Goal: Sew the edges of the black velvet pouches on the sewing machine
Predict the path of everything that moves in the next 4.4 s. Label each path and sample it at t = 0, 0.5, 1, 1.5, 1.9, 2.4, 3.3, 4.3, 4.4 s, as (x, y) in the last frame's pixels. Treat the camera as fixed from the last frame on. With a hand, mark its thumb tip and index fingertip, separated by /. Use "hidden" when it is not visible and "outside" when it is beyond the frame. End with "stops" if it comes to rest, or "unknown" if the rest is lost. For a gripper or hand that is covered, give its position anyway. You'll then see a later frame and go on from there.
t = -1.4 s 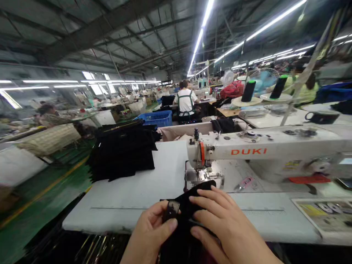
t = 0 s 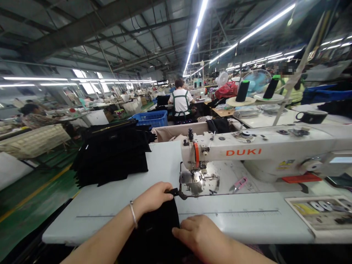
black velvet zip pouch: (156, 231) (161, 192) (164, 190) (166, 191) (165, 191) (164, 191) (169, 190) (171, 187) (171, 186)
metal swing-away seam guide: (216, 183) (216, 183) (216, 183) (216, 183) (216, 183) (216, 183) (210, 180) (208, 177) (208, 177)
left hand: (174, 198)/(173, 199) (189, 173)/(188, 171) (188, 184)/(194, 177) (189, 186)/(196, 182) (190, 184)/(196, 180) (190, 184)/(196, 179) (184, 216)/(196, 203) (178, 196)/(180, 195) (178, 195)/(179, 193)
right hand: (180, 243)/(173, 235) (191, 192)/(188, 194) (197, 196)/(190, 195) (197, 197)/(190, 195) (198, 199)/(190, 196) (199, 199)/(189, 196) (212, 184)/(209, 181) (210, 214)/(197, 203) (206, 218)/(193, 203)

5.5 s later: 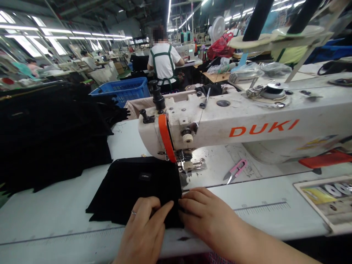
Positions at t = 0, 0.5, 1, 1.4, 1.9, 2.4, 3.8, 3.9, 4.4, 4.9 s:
left hand: (157, 216)/(172, 202) (170, 216)/(173, 202) (162, 211)/(164, 210) (168, 216)/(172, 215) (163, 214)/(165, 216) (170, 188)/(182, 178) (156, 203)/(167, 187) (168, 217)/(182, 204) (169, 224)/(181, 217) (171, 224)/(182, 221)
right hand: (183, 223)/(176, 215) (185, 234)/(180, 229) (186, 207)/(174, 189) (187, 207)/(176, 194) (187, 208)/(179, 202) (185, 210)/(182, 209) (187, 226)/(180, 224) (187, 227)/(184, 227) (189, 237)/(183, 233) (192, 233)/(186, 235)

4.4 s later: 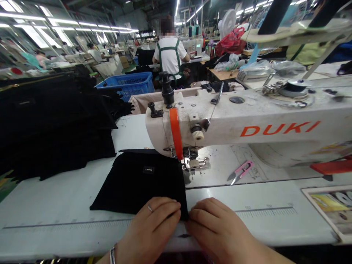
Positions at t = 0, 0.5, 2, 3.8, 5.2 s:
black velvet zip pouch: (143, 182) (143, 183) (144, 159) (134, 156) (154, 217)
left hand: (171, 220)/(183, 214) (173, 221)/(184, 219) (175, 186)/(181, 186) unknown
right hand: (191, 235)/(184, 231) (193, 231)/(188, 232) (188, 195)/(178, 191) (189, 180)/(181, 175) (187, 198)/(176, 190)

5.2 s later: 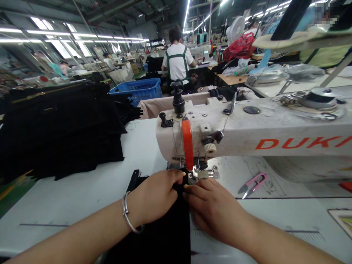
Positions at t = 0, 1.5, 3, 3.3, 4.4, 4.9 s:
black velvet zip pouch: (159, 227) (156, 224) (158, 229) (156, 228) (159, 186) (160, 168)
left hand: (171, 190)/(185, 188) outside/(171, 248) outside outside (183, 247)/(189, 244) (182, 213)/(190, 211)
right hand: (193, 209)/(182, 199) outside outside unknown

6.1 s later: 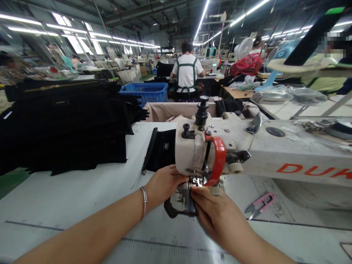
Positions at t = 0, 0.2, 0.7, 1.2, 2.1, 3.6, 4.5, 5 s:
black velvet zip pouch: (165, 150) (165, 150) (162, 153) (145, 187) (149, 224) (151, 220) (151, 211) (156, 186)
left hand: (184, 180)/(190, 182) (185, 179)/(190, 180) (183, 180)/(189, 182) (164, 217)/(158, 219) (186, 207)/(194, 190) outside/(187, 256) (191, 259)/(197, 241) (186, 223)/(196, 210)
right hand: (200, 205)/(189, 196) (200, 204)/(189, 195) (201, 204)/(189, 196) (200, 206)/(189, 198) (201, 211)/(190, 204) outside (204, 254)/(190, 235) (205, 222)/(189, 213)

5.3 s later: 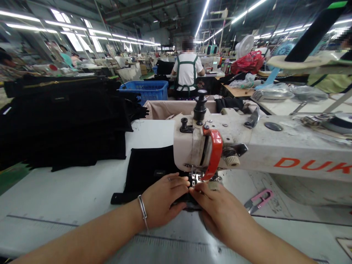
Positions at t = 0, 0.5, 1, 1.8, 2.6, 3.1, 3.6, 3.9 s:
black velvet zip pouch: (155, 170) (156, 160) (155, 168) (155, 171) (155, 170) (155, 169) (155, 168) (156, 164)
left hand: (185, 204)/(193, 192) (182, 192)/(187, 188) (186, 194)/(190, 194) (180, 185)/(183, 183) (187, 195)/(190, 196) (188, 193)/(190, 195) (189, 193)/(191, 195) (188, 187)/(190, 189)
right hand: (206, 207)/(188, 192) (206, 198)/(196, 191) (201, 198)/(197, 195) (200, 193)/(199, 189) (204, 196)/(201, 197) (198, 199)/(194, 202) (201, 200)/(194, 200) (200, 195)/(194, 195)

